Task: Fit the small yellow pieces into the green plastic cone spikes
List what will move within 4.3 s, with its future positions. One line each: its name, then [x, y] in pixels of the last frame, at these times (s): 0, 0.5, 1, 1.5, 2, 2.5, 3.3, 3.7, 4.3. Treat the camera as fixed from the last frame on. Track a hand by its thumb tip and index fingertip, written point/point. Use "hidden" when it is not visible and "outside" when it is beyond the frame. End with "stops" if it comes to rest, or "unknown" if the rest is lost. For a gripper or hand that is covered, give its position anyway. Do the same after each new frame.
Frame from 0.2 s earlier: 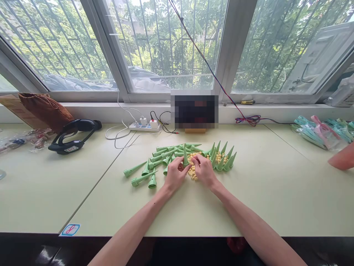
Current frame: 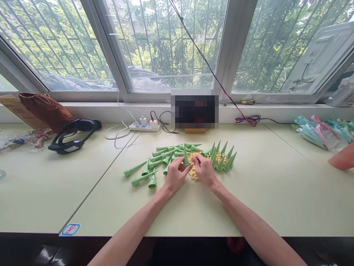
left hand: [192, 165]/[190, 162] [191, 165]/[190, 161] [192, 164]/[192, 160] [192, 167]/[193, 160] [191, 164]/[194, 156] [188, 159]/[190, 156] [189, 163]/[191, 154] [190, 163]/[191, 155] [191, 160]/[191, 156]
right hand: [194, 157]/[194, 164] [194, 157]/[196, 165] [192, 157]/[195, 166] [194, 158]/[198, 167] [194, 156]/[196, 165] [193, 158]/[190, 155] [192, 159]/[192, 165] stops

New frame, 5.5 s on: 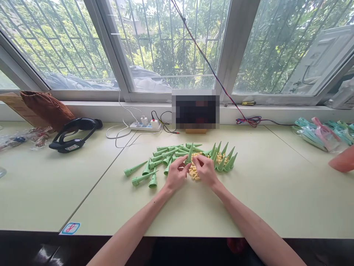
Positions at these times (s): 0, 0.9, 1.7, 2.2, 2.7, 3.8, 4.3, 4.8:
right hand: [194, 157]/[198, 167] [193, 158]/[192, 161] [193, 158]/[195, 166] [192, 158]/[200, 165] [193, 156]/[196, 165] [195, 157]/[198, 167] [195, 158]/[200, 168] [193, 158]/[192, 163]

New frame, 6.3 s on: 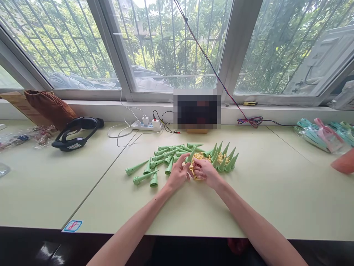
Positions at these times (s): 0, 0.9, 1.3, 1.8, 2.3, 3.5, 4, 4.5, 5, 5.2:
green plastic cone spike: [190, 157] [191, 154] [192, 155] [192, 156] [192, 156] [190, 156] [183, 159] [182, 160] [184, 165] [184, 165]
left hand: [193, 162]/[192, 154] [192, 160]/[192, 157] [194, 162]/[193, 158] [194, 163]/[194, 158] [194, 163]/[194, 159] [193, 163]/[192, 158] [185, 161]/[185, 153] [185, 166]/[184, 168] [186, 163]/[188, 163] [188, 164]/[190, 165]
right hand: [192, 157]/[196, 166] [193, 160]/[195, 167] [194, 160]/[199, 169] [194, 160]/[199, 170] [195, 160]/[200, 170] [196, 156]/[200, 166] [197, 156]/[198, 165] [196, 159]/[193, 162] [196, 159]/[192, 158] [193, 160]/[189, 158]

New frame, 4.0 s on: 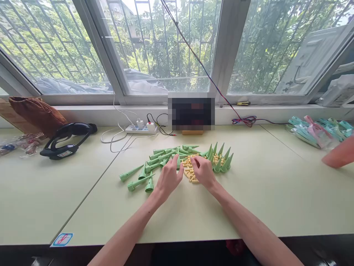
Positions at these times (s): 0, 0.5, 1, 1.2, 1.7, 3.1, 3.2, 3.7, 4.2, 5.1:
left hand: [182, 164]/[181, 156] [181, 169]/[181, 171] [182, 166]/[184, 166] [184, 167]/[186, 168] [184, 167]/[186, 168] [184, 165]/[184, 166] [184, 165]/[183, 165] [183, 163]/[185, 166] [181, 162]/[182, 164] [179, 164]/[180, 166]
right hand: [193, 158]/[194, 167] [192, 161]/[190, 165] [192, 161]/[188, 160] [190, 162]/[185, 161] [186, 161]/[185, 165] [190, 161]/[189, 169] [190, 160]/[191, 170] [189, 163]/[188, 170] [185, 164]/[184, 160] [190, 160]/[186, 160]

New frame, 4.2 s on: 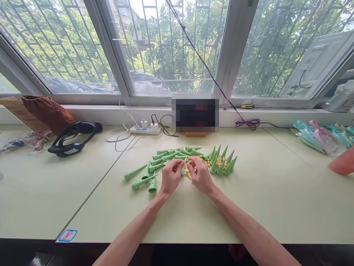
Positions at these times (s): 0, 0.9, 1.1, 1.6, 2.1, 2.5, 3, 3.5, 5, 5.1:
green plastic cone spike: [184, 170] [184, 170] [184, 170] [183, 167] [183, 165] [182, 157] stops
left hand: [184, 163]/[185, 164] [182, 165]/[183, 167] [182, 166]/[183, 167] [186, 168]/[184, 168] [185, 167]/[185, 163] [183, 162]/[181, 158] [182, 161]/[180, 157] [183, 161]/[183, 161] stops

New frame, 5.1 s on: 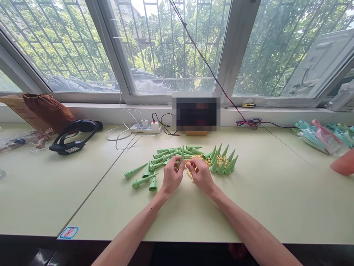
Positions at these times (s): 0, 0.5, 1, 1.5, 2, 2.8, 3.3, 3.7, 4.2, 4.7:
right hand: [188, 164]/[187, 166] [187, 164]/[188, 166] [190, 162]/[191, 172] [188, 164]/[188, 166] [189, 163]/[189, 167] [190, 162]/[192, 172] [188, 165]/[186, 165] [189, 164]/[189, 170] [190, 162]/[189, 174] [188, 165]/[187, 167]

